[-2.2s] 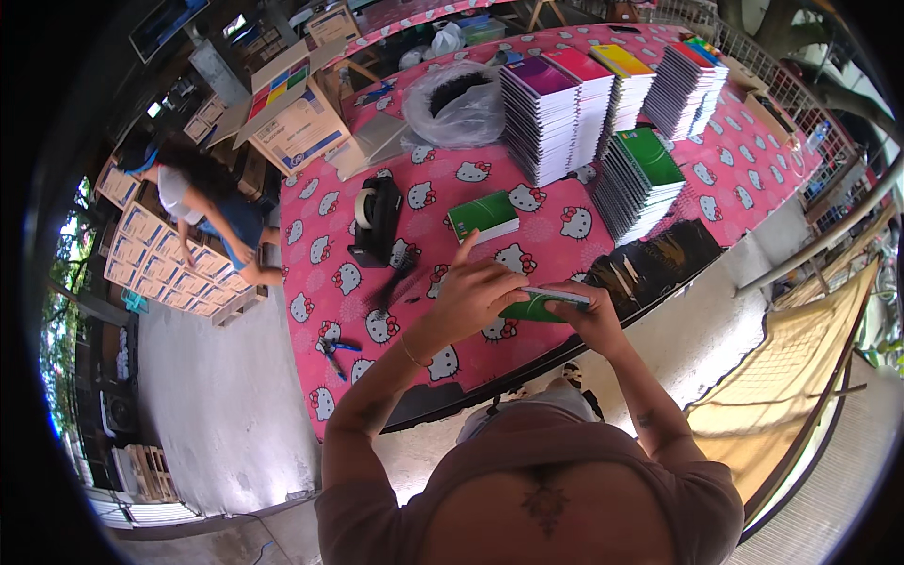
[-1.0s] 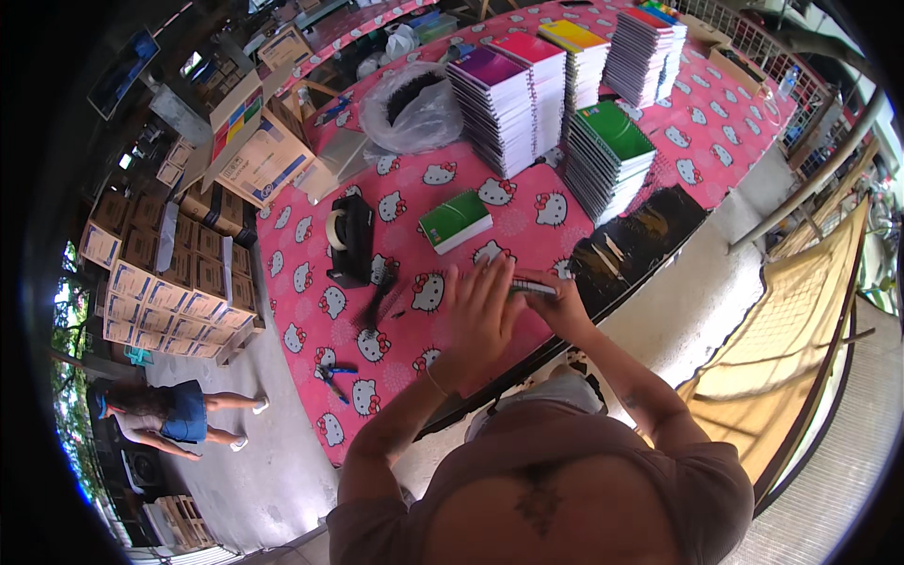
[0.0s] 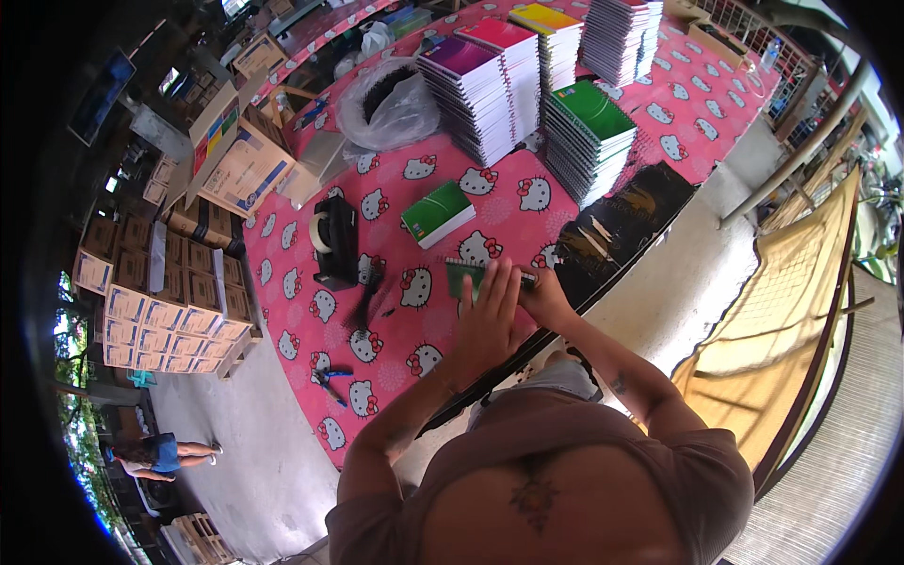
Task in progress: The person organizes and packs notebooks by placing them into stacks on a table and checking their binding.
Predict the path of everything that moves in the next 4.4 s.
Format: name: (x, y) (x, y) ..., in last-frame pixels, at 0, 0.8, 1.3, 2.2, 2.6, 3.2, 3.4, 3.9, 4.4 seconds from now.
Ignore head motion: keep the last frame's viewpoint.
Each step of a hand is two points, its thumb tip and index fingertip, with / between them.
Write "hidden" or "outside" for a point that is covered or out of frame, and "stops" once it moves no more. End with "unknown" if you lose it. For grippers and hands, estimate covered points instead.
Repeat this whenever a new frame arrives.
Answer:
green notebook: (487, 280) (501, 297) (516, 297) (587, 109) stops
green notebook: (435, 209) (435, 209) (435, 209) (435, 209) (435, 209) (469, 267) (495, 287) (487, 296) (482, 297)
black spiral binding coil: (489, 267) (501, 291) hidden hidden hidden hidden hidden hidden hidden
black spiral binding coil: hidden hidden hidden hidden hidden hidden hidden (366, 310) (422, 319)
left hand: (533, 316)/(513, 268) (521, 297)/(522, 284) (521, 293)/(521, 282) (490, 198)/(475, 180) (437, 243)/(442, 244) (461, 251)/(459, 231) (458, 264)/(456, 243) (365, 286)/(358, 281) (443, 314)/(440, 304)
right hand: (506, 289)/(500, 271) (536, 297)/(526, 284) (536, 287)/(533, 275) (606, 170)/(599, 121) (442, 201)/(447, 176) (476, 309)/(464, 281) (500, 287)/(496, 255) (503, 298)/(501, 281) (497, 299)/(487, 286)

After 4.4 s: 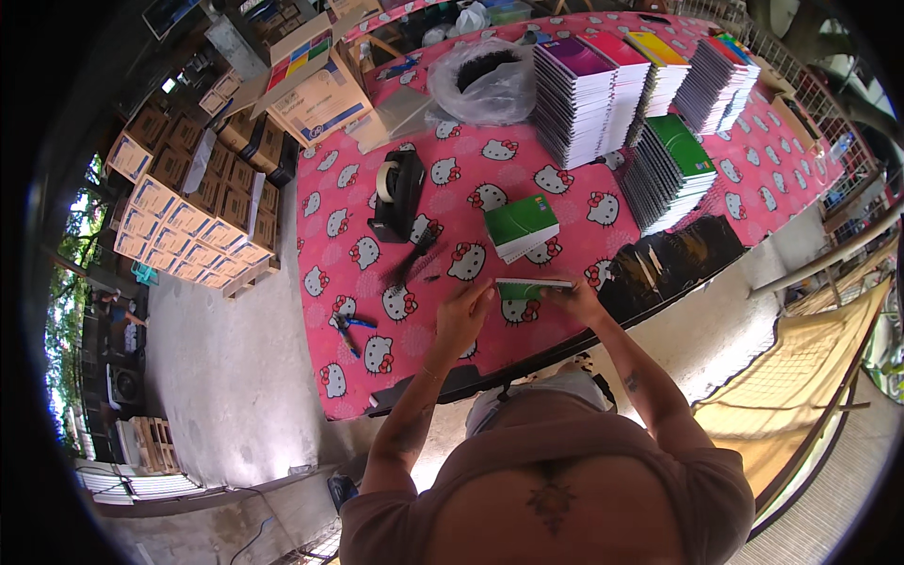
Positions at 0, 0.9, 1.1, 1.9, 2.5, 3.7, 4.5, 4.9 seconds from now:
green notebook: (533, 288) (537, 284) (542, 282) (561, 285) (556, 277) (545, 291) (547, 295) (553, 295)
black spiral binding coil: (468, 292) (495, 262) (511, 261) (554, 266) (552, 264) (544, 286) (548, 290) (603, 245)
left hand: (490, 293)/(489, 283) (517, 274)/(503, 245) (516, 280)/(500, 245) (555, 281)/(521, 223) (563, 329)/(543, 277) (565, 316)/(560, 276) (558, 297)/(557, 290) (558, 296)/(556, 290)
right hand: (542, 296)/(536, 281) (548, 288)/(543, 274) (548, 285)/(543, 269) (559, 288)/(553, 269) (557, 290)/(552, 275) (549, 304)/(546, 295) (572, 299)/(568, 285) (576, 296)/(577, 293)

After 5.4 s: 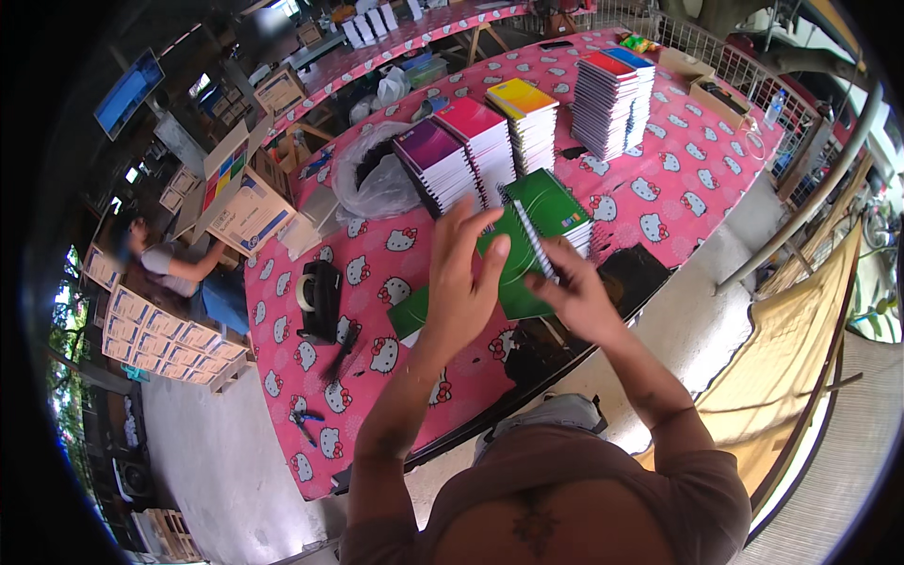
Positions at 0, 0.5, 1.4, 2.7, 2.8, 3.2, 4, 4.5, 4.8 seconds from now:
green notebook: (511, 261) (544, 207) stops
green notebook: (415, 312) (415, 312) (447, 344) (463, 362) (463, 363) (463, 359) (462, 361) (455, 334) (446, 346)
left hand: (498, 242)/(491, 219) (531, 183)/(531, 174) (442, 355)/(442, 335) (386, 368)/(376, 352) (350, 353)/(331, 333) (117, 218)/(91, 216) (173, 210)/(167, 180) (388, 349)/(384, 338) (386, 359)/(384, 351)
right hand: (524, 282)/(518, 241) (555, 207)/(560, 183) (469, 342)/(461, 318) (476, 367)/(468, 358) (475, 366)/(469, 358) (475, 366)/(470, 358) (475, 369)/(469, 359) (471, 341)/(461, 326) (460, 351)/(450, 335)

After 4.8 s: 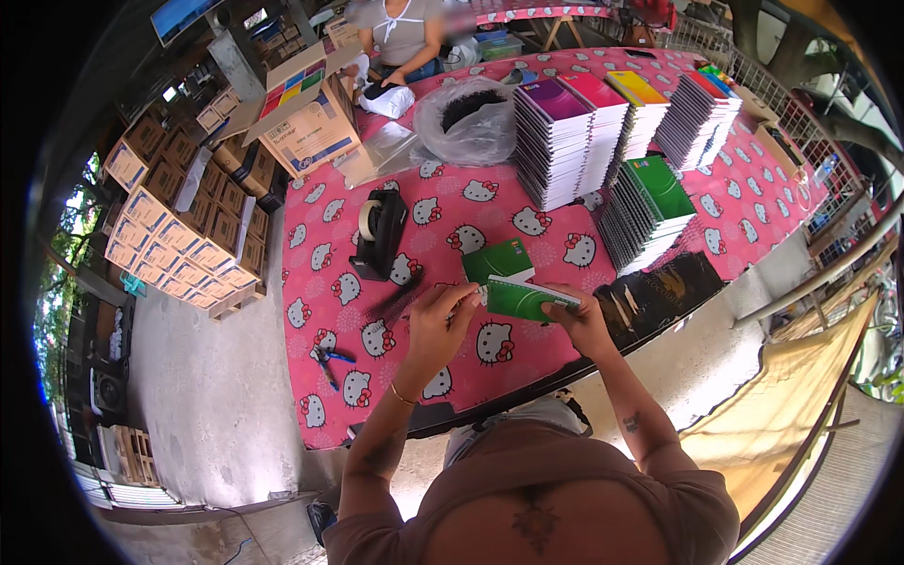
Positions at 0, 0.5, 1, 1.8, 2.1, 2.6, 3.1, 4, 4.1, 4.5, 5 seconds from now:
green notebook: (531, 299) (521, 318) (522, 320) (524, 314) (531, 312) (527, 317) (527, 318) (536, 323) (536, 317) (526, 318) (526, 330)
black spiral binding coil: (449, 297) (457, 296) (469, 305) (494, 291) (514, 290) (519, 309) (526, 297) (539, 314) (540, 308) (525, 307) hidden
left hand: (476, 297)/(474, 288) (474, 302)/(475, 287) (484, 315)/(486, 295) (525, 308)/(491, 254) (515, 296)/(506, 265) (515, 324)/(511, 306) (529, 342)/(509, 293) (551, 349)/(532, 289) (553, 344)/(536, 283) (560, 363)/(553, 304) (538, 338)/(540, 319)
right hand: (546, 308)/(538, 289) (544, 323)/(535, 305) (540, 326)/(530, 307) (534, 318)/(529, 299) (534, 321)/(527, 301) (543, 328)/(531, 308) (537, 328)/(532, 306) (538, 333)/(531, 315) (535, 337)/(528, 319) (540, 333)/(534, 316) (531, 342)/(526, 325)

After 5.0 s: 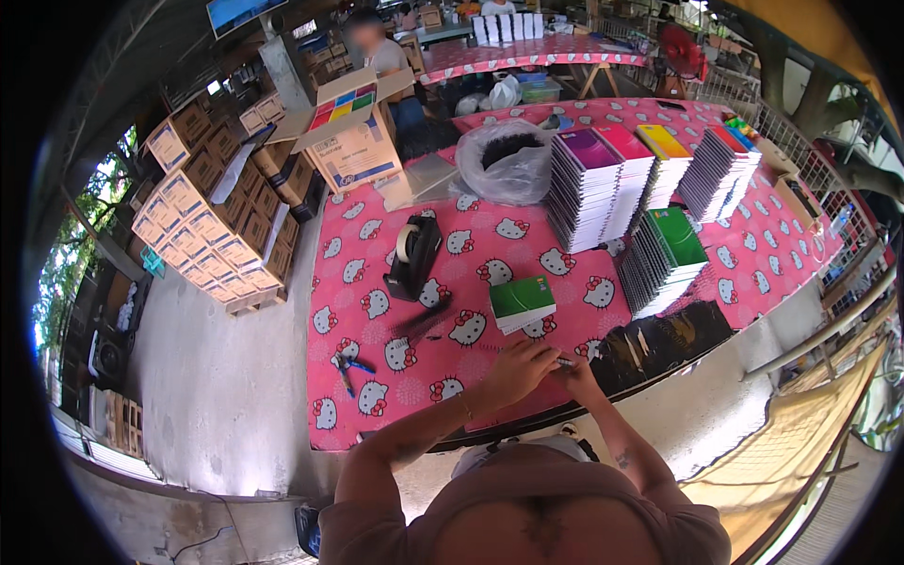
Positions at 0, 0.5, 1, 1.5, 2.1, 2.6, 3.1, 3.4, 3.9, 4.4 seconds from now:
green notebook: (544, 360) (541, 363) (537, 364) (543, 364) (586, 352) (667, 289) (677, 237) stops
green notebook: (521, 297) (521, 297) (521, 297) (521, 297) (521, 297) (521, 297) (521, 297) (521, 297) (523, 296) (545, 357)
left hand: (555, 369)/(559, 351) (552, 369)/(551, 359) (550, 370)/(552, 358) (551, 373)/(553, 361) (594, 354)/(594, 344) (675, 301)/(682, 292) (653, 260)/(660, 261) (646, 251)/(653, 246) (518, 325)/(528, 306) (508, 341)/(511, 324)
right hand: (547, 373)/(543, 357) (542, 372)/(540, 358) (562, 376)/(559, 360) (571, 371)/(565, 366) (600, 349)/(609, 347) (686, 308)/(690, 303) (685, 276)/(695, 246) (692, 274)/(701, 247) (614, 323)/(613, 305) (556, 366)/(556, 350)

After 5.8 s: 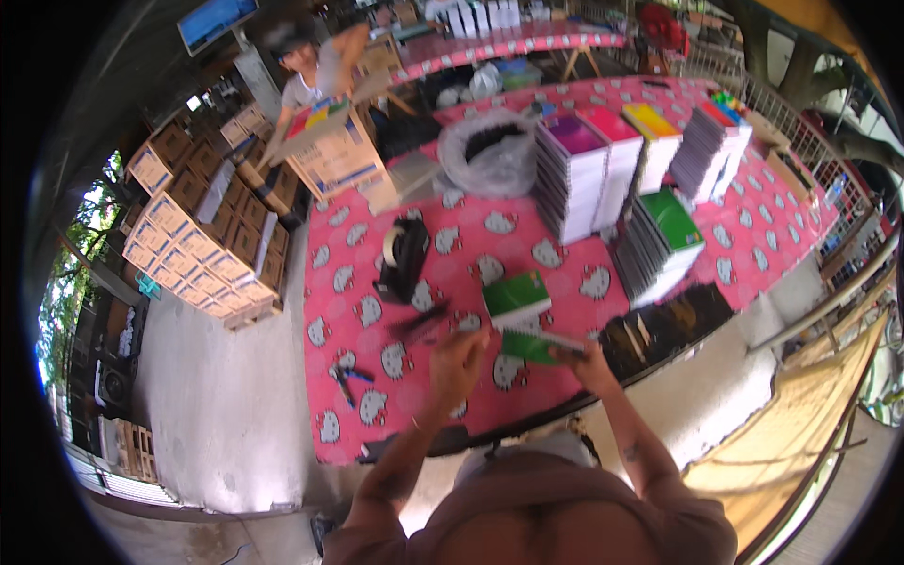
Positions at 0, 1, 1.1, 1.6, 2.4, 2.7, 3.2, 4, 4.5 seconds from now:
black spiral binding coil: (460, 340) (490, 339) (499, 336) (519, 319) (540, 324) (548, 329) (553, 322) (554, 344) (557, 338)
left hand: (486, 342)/(485, 332) (514, 347)/(512, 332) (518, 349)/(516, 332) (525, 335)/(520, 307) (551, 351)/(518, 292) (541, 335)/(534, 295) (563, 385)/(539, 331) (547, 354)/(545, 338) (554, 360)/(541, 306)
right hand: (553, 354)/(549, 340) (560, 362)/(551, 344) (564, 361)/(553, 345) (563, 357)/(555, 333) (548, 355)/(542, 335) (557, 355)/(549, 332) (564, 351)/(558, 329) (560, 366)/(549, 341) (552, 358)/(553, 313)

